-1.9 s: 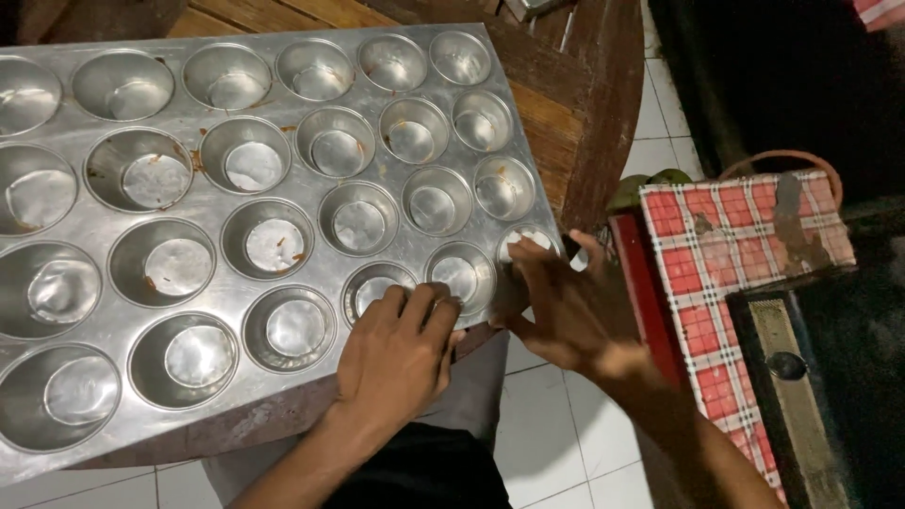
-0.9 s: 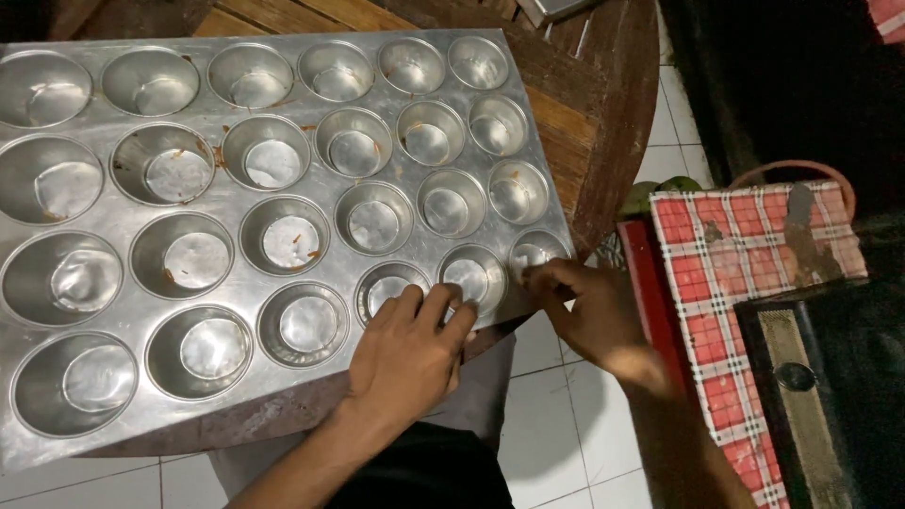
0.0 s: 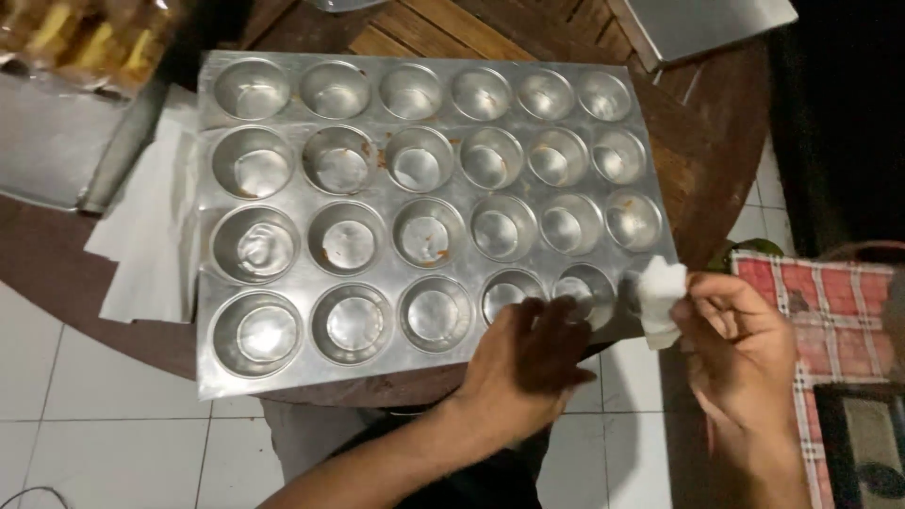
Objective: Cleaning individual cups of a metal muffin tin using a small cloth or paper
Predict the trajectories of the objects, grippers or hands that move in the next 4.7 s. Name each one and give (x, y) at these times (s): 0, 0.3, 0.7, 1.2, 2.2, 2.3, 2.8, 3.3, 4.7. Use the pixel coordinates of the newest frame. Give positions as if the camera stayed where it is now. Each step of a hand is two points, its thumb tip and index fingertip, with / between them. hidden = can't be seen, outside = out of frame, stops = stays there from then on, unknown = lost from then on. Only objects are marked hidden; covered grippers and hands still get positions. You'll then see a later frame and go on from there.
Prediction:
metal muffin tin: (455, 195) (445, 194) (445, 197) (417, 192) (399, 190) (404, 189) (407, 195) (415, 189) (415, 193)
small crumpled white tissue: (660, 300) (591, 310) (442, 345) (512, 301) (289, 267) (285, 276) (272, 271) (246, 296) (292, 312)
left hand: (587, 375)/(570, 338) (255, 301)/(215, 269) (227, 273)/(207, 265) (295, 370)/(260, 295) (290, 339)/(260, 270) (287, 339)/(263, 271) (278, 335)/(270, 293) (282, 332)/(268, 286) (292, 321)/(271, 295)
right hand: (673, 317)/(689, 291) (618, 319)/(619, 276) (455, 352)/(457, 334) (522, 300)/(525, 285) (301, 275)/(304, 278) (299, 281)/(307, 285) (266, 294)/(291, 302) (255, 305)/(279, 319) (304, 305)/(282, 303)

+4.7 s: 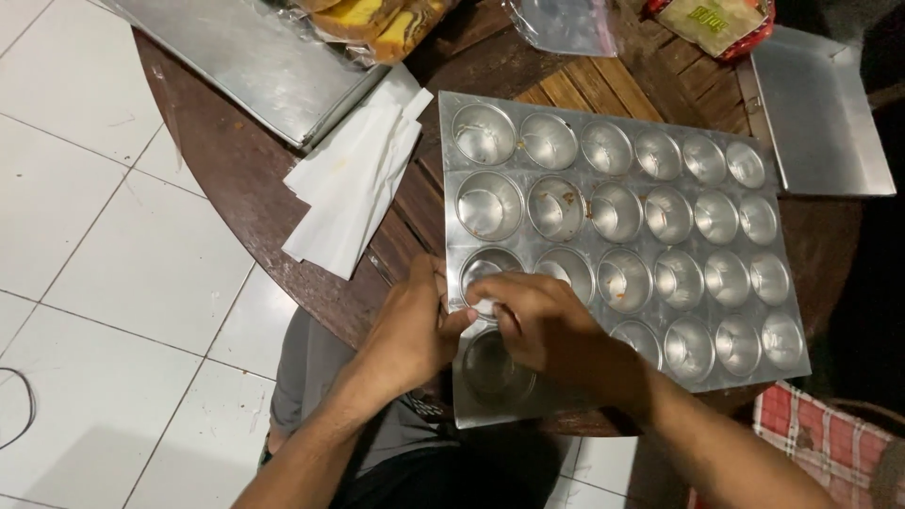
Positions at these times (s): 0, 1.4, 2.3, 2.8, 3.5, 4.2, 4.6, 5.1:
metal muffin tin: (643, 247) (646, 244) (652, 248) (651, 248) (658, 252) (662, 247) (663, 252) (666, 259)
small crumpled white tissue: (482, 310) (482, 279) (484, 274) (485, 264) (495, 297) (492, 282) (496, 271) (491, 268)
left hand: (476, 317)/(450, 284) (471, 308)/(451, 270) (471, 306)/(454, 270) (468, 303)/(450, 265) (472, 301)/(452, 263) (479, 308)/(461, 269) stops
right hand: (494, 307)/(476, 298) (481, 276)/(495, 287) (491, 282)/(494, 283) (497, 294)/(498, 296) (502, 317)/(494, 300) (506, 294)/(502, 232) (457, 371)/(481, 271) (491, 374)/(507, 272)

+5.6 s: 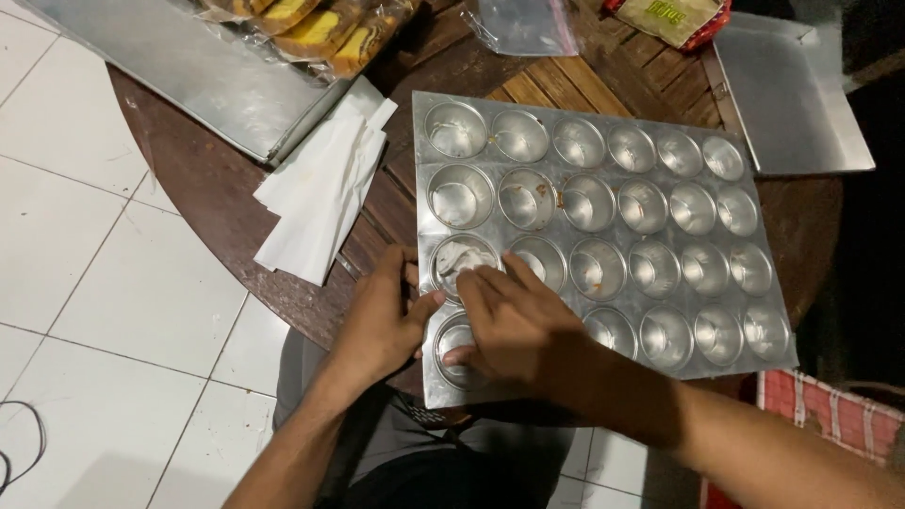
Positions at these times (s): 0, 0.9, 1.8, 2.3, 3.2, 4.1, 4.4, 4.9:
metal muffin tin: (618, 236) (618, 234) (616, 234) (614, 232) (596, 236) (573, 280) stops
small crumpled white tissue: (460, 260) (464, 265) (454, 266) (455, 287) (445, 286) (446, 290) (446, 291) (447, 282)
left hand: (439, 293)/(426, 265) (436, 291)/(422, 264) (437, 288)/(426, 265) (441, 289)/(425, 262) (438, 291)/(423, 263) (431, 310)/(421, 282) stops
right hand: (443, 369)/(459, 280) (462, 343)/(483, 288) (462, 275)/(459, 276) (467, 289)/(479, 296) (459, 305)/(462, 307) (484, 287)/(477, 286) (456, 294)/(456, 296) (447, 284)/(456, 280)

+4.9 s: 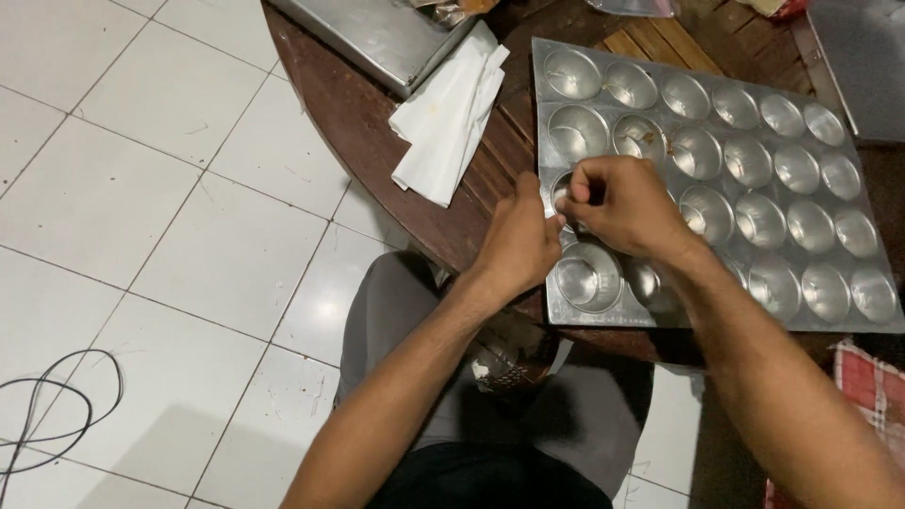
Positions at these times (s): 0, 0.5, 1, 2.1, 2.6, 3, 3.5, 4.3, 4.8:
metal muffin tin: (725, 188) (729, 182) (737, 179) (739, 176) (736, 175) (747, 174) (764, 169) (762, 175) (760, 177)
small crumpled white tissue: (568, 206) (561, 196) hidden hidden (575, 212) (587, 179) (623, 198) (566, 197) (572, 199)
left hand: (566, 226)/(546, 206) (564, 222)/(546, 196) (558, 218)/(541, 194) (557, 220)/(540, 197) (551, 218)/(536, 201) (558, 214)/(545, 195) (582, 227)/(552, 177) (568, 232)/(551, 200) (567, 231)/(554, 199)
right hand: (568, 209)/(579, 204) (577, 209)/(581, 206) (581, 207)/(586, 212) (579, 225)/(585, 224) (590, 228)/(614, 223) (613, 192)/(604, 183) (619, 208)/(612, 191) (578, 223)/(577, 221) (586, 232)/(581, 228)

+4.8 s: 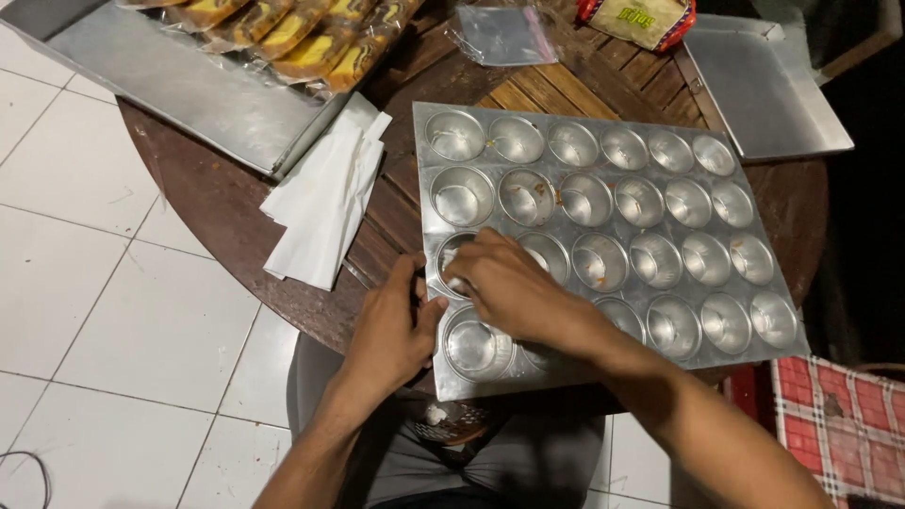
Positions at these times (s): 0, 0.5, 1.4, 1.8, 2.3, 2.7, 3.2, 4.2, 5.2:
small crumpled white tissue: (451, 263) (423, 292) (492, 276) (492, 230) (493, 282) (434, 305) (488, 304) (590, 303) (641, 293)
left hand: (441, 301)/(431, 266) (441, 306)/(428, 265) (441, 300)/(419, 248) (444, 300)/(425, 248) (441, 299)/(424, 255) (423, 298)/(428, 260) (427, 310)/(435, 259) (448, 340)/(407, 250) (463, 341)/(431, 270)
right hand: (468, 295)/(464, 292) (433, 284)/(406, 276) (517, 282)/(496, 283) (506, 234)/(488, 232) (509, 283)/(497, 287) (450, 300)/(433, 303) (467, 270)/(450, 268) (592, 311)/(591, 289) (644, 280)/(664, 308)

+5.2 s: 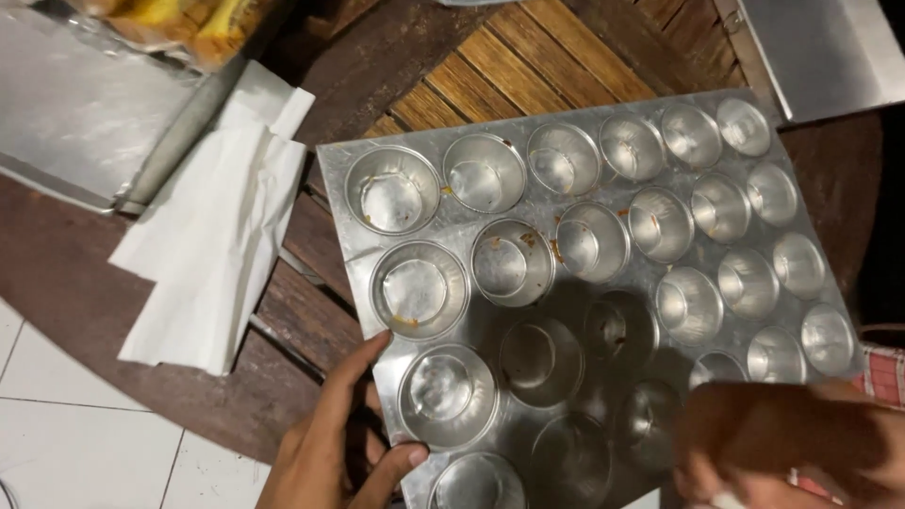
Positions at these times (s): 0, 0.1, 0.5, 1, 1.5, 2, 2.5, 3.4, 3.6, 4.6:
metal muffin tin: (638, 274) (636, 268) (640, 266) (653, 286) (659, 289) (661, 300) (659, 303) (656, 308) (656, 314) (667, 300)
small crumpled white tissue: (721, 500) (662, 466) (534, 391) (547, 392) (564, 393) (438, 414) (446, 421) (342, 428) (412, 306) (463, 450)
left hand: (426, 448)/(381, 334) (424, 449)/(378, 337) (425, 444)/(386, 336) (416, 442)/(406, 393) (415, 447)/(405, 398) (412, 441)/(384, 445) (414, 440)/(371, 458) (383, 442)/(337, 436) (385, 447)/(336, 438) (394, 444)/(364, 421)
right hand: (739, 504)/outside (768, 467)/(791, 489) (576, 405)/(543, 377) (448, 443)/(444, 442) (593, 414)/(578, 397) (424, 422)/(428, 425) (459, 423)/(446, 443) (418, 427)/(381, 452) (453, 317)/(417, 331) (512, 466)/(478, 485)

